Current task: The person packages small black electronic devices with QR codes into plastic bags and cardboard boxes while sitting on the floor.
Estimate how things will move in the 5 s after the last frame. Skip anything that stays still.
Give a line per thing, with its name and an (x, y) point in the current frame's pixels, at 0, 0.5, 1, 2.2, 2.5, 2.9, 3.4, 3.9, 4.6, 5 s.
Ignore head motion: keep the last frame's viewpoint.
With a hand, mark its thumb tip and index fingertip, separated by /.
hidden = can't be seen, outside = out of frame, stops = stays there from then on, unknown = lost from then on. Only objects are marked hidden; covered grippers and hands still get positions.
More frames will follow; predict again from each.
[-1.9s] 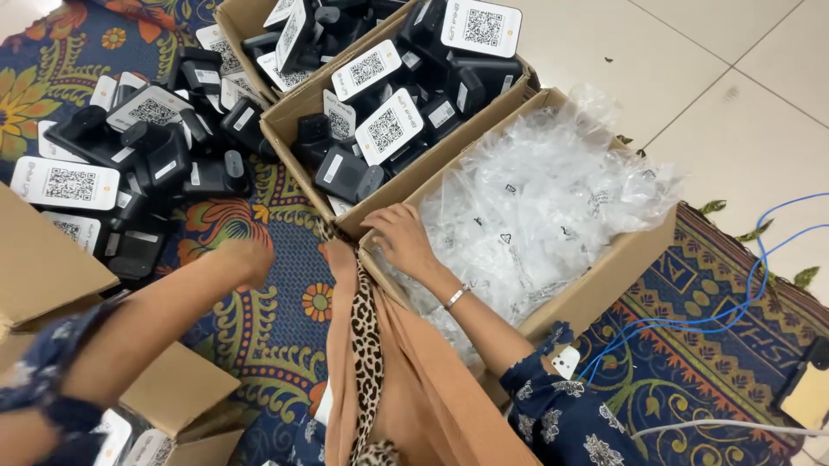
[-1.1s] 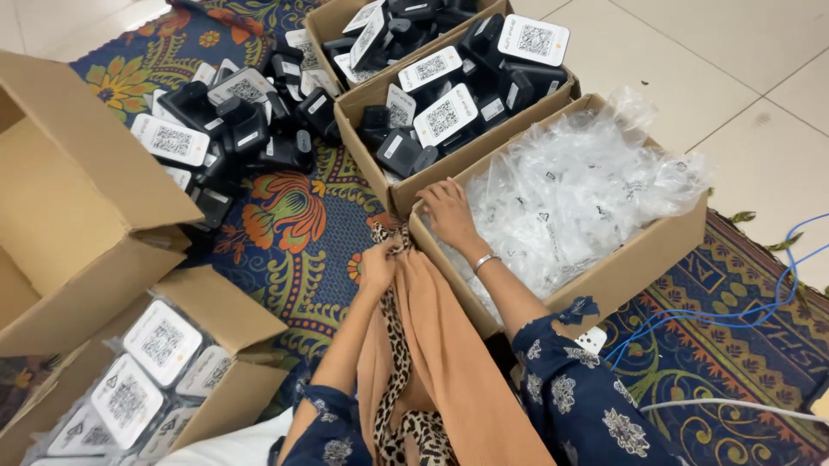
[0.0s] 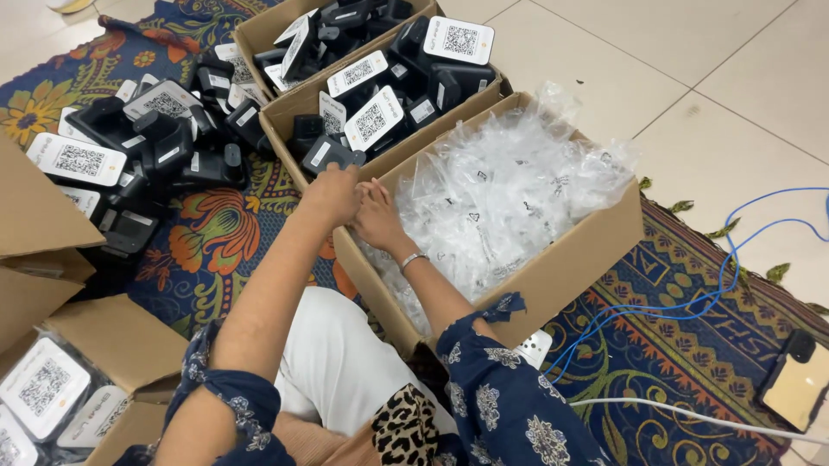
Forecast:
cardboard box of black devices: (382, 114) (399, 119) (403, 121) (392, 128) (367, 150) (313, 189) (265, 233) (236, 221) (230, 214) (230, 214)
clear plastic bag: hidden hidden hidden hidden hidden hidden hidden hidden (274, 228) (240, 277)
left hand: (360, 191)/(352, 176) (322, 219)/(326, 201) (301, 200)/(304, 188) (338, 214)/(346, 211) (290, 235)/(301, 229) (212, 292)/(225, 284) (166, 345)/(175, 343) (297, 224)/(296, 214) (214, 234)/(228, 215) (196, 276)/(205, 269)
right hand: (346, 222)/(347, 197) (365, 225)/(361, 205) (374, 226)/(370, 209) (375, 215)/(379, 212) (374, 213)/(380, 209) (305, 265)/(296, 255) (247, 316)/(238, 309) (373, 203)/(381, 191) (297, 190)/(305, 155) (299, 213)/(275, 197)

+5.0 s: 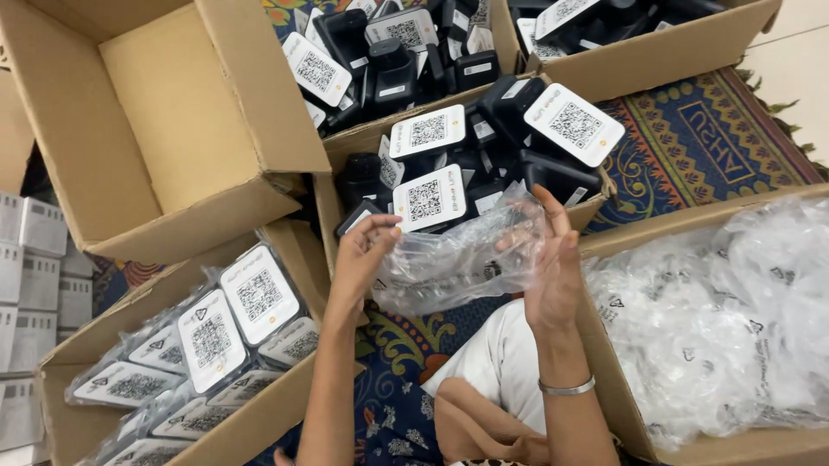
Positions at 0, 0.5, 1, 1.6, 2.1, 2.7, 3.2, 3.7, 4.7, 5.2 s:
clear plastic bag: (456, 259) (429, 247) (401, 262) (414, 241) (400, 210) (405, 200) (390, 209) (394, 210) (431, 232) (432, 212)
black device with white QR face: (574, 124) (574, 124) (574, 124) (574, 124) (574, 124) (554, 121) (462, 206) (418, 216) (407, 242) (405, 227)
left hand: (399, 230)/(403, 223) (326, 218)/(342, 215) (331, 204)/(335, 206) (351, 172)/(320, 165) (437, 247)/(445, 199) (431, 226)/(444, 204) (398, 195)/(414, 167) (457, 239)/(485, 192) (433, 201)/(464, 176) (425, 162)/(446, 152)
right hand: (588, 236)/(537, 191) (491, 237)/(481, 235) (451, 295)/(459, 235) (485, 246)/(480, 204) (545, 184)/(549, 179) (587, 113)/(599, 120) (514, 209)/(492, 201) (470, 236)/(465, 225) (427, 228)/(433, 211) (475, 192)/(463, 198)

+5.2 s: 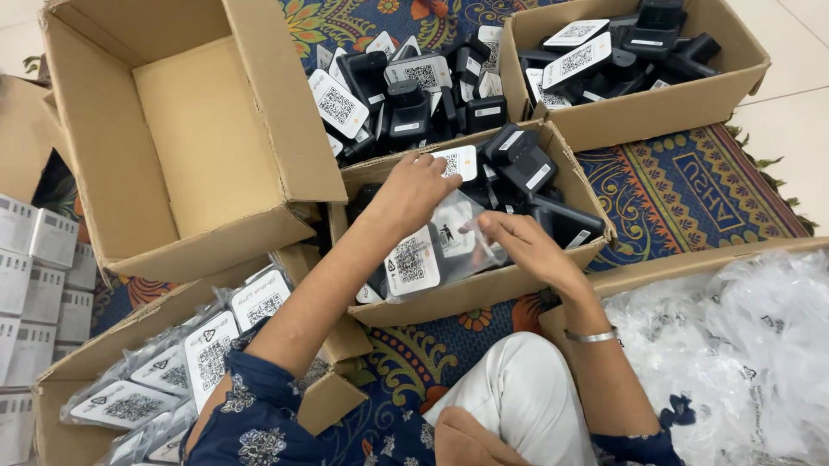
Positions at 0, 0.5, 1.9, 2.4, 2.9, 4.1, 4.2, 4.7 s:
clear plastic bag: (438, 246) (426, 237) (190, 258) (111, 382) (146, 388) hidden hidden hidden
black device with white QR face: (411, 260) (400, 253) (200, 255) (120, 380) (150, 387) hidden hidden hidden
left hand: (432, 197)/(452, 188) (411, 180)/(407, 166) (188, 271)/(193, 256) (154, 398)/(133, 385) (190, 398)/(168, 411) (638, 248)/(636, 203) (657, 249)/(660, 206) (618, 240)/(622, 194)
right hand: (481, 228)/(468, 233) (462, 249)/(494, 210) (291, 284)/(313, 235) (163, 360)/(160, 303) (179, 379)/(166, 341) (687, 263)/(716, 251) (692, 259)/(727, 242) (734, 230)/(741, 216)

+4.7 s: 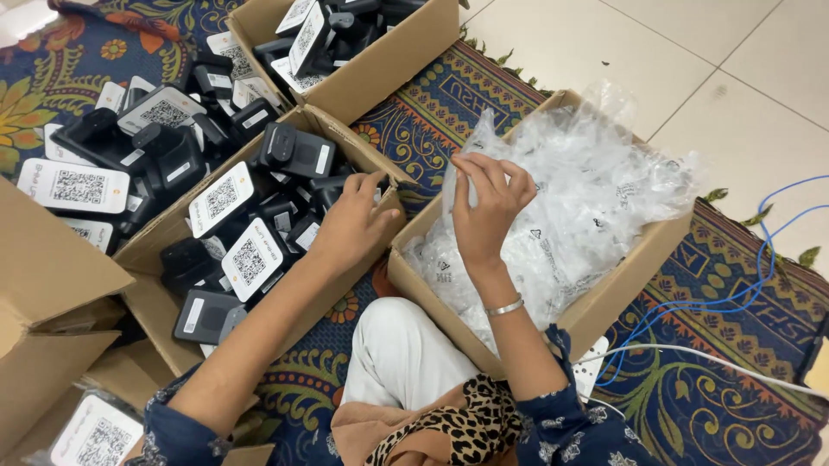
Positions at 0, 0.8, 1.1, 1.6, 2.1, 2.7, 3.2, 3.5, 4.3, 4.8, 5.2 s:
clear plastic bag: (474, 162) (311, 241) (282, 230) (207, 213) (214, 212) (265, 235) (237, 248) (221, 256) (241, 253) (230, 260) (234, 259)
black device with white QR face: (332, 190) (332, 190) (332, 190) (332, 190) (332, 190) (332, 190) (332, 190) (332, 190) (337, 202) (330, 233) (355, 214)
left hand: (395, 214)/(382, 172) (299, 207)/(316, 201) (217, 207)/(239, 206) (129, 226)/(156, 213) (146, 231)/(170, 215) (181, 232)/(198, 221) (145, 211)/(140, 218) (283, 261)/(225, 208) (244, 267)/(250, 233) (232, 257)/(241, 221) (221, 262)/(232, 214)
right hand: (457, 172)/(454, 159) (323, 217)/(317, 206) (348, 185)/(349, 172) (298, 270)/(300, 274) (304, 249)/(287, 255) (307, 271)/(305, 200) (288, 282)/(308, 205) (294, 248)/(286, 217) (352, 165)/(357, 183) (343, 231)/(353, 166) (392, 200)/(381, 204)

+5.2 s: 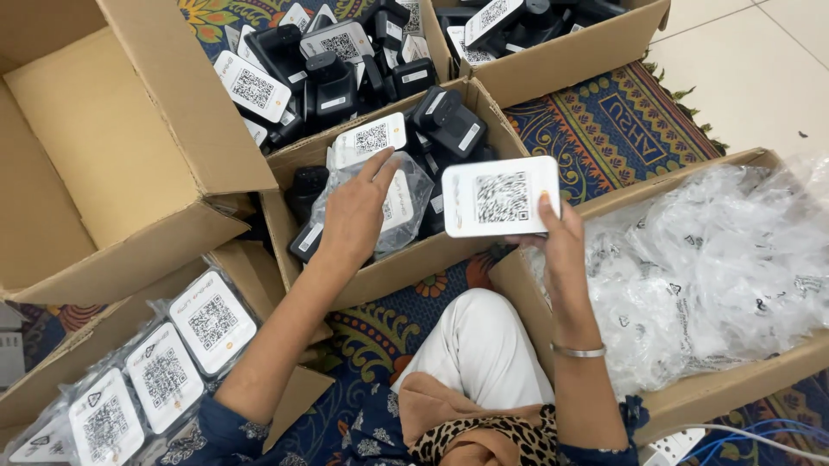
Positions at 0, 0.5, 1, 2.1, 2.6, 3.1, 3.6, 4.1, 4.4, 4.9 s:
clear plastic bag: (378, 201) (399, 213) (367, 205) (345, 210) (338, 194) (348, 197) (342, 224) (329, 220) (225, 238) outside
black device with white QR face: (501, 197) (484, 182) (434, 217) (342, 228) (337, 219) (349, 220) (347, 229) (332, 219) (231, 232) outside
left hand: (365, 199)/(392, 158) (396, 172)/(418, 143) (402, 209)/(430, 170) (330, 153)/(351, 137) (309, 140)/(305, 136) (324, 134)/(326, 137) (370, 221)/(359, 188) (333, 199)/(313, 179) (202, 221)/(209, 213) outside/(24, 459)
right hand: (546, 195)/(526, 196) (523, 225)/(507, 222) (461, 228)/(449, 241) (352, 203)/(358, 189) (384, 187)/(399, 188) (389, 169)/(387, 166) (367, 191)/(363, 181) (380, 194)/(385, 188) (322, 228)/(338, 219) (88, 423)/(85, 356)

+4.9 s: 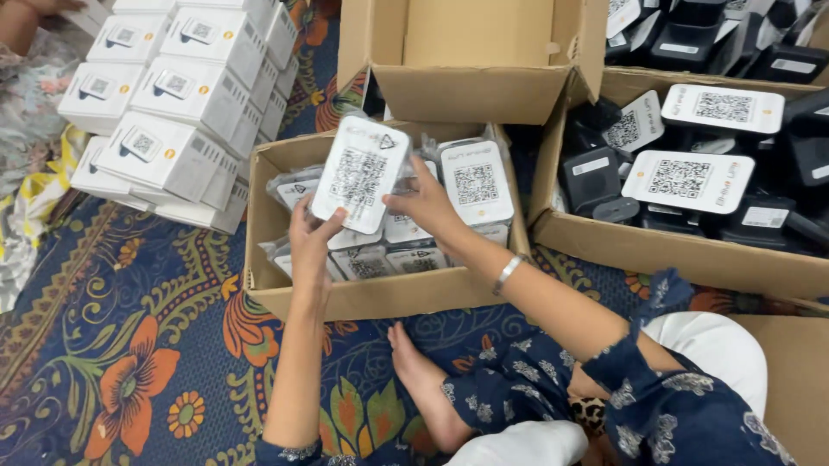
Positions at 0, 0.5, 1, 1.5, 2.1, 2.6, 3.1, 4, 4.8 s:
clear plastic bag: (361, 173) (277, 201) (297, 201) (457, 222) stops
black device with white QR face: (361, 175) (277, 202) (297, 202) (457, 222) stops
left hand: (341, 211)/(325, 193) (273, 230)/(268, 224) (294, 229)/(268, 222) (532, 171)/(526, 132) outside outside outside (748, 233)/(745, 234) (698, 216)/(683, 233)
right hand: (385, 197)/(400, 151) (306, 218)/(310, 174) (324, 226)/(319, 200) (610, 219)/(616, 198) outside outside outside outside outside

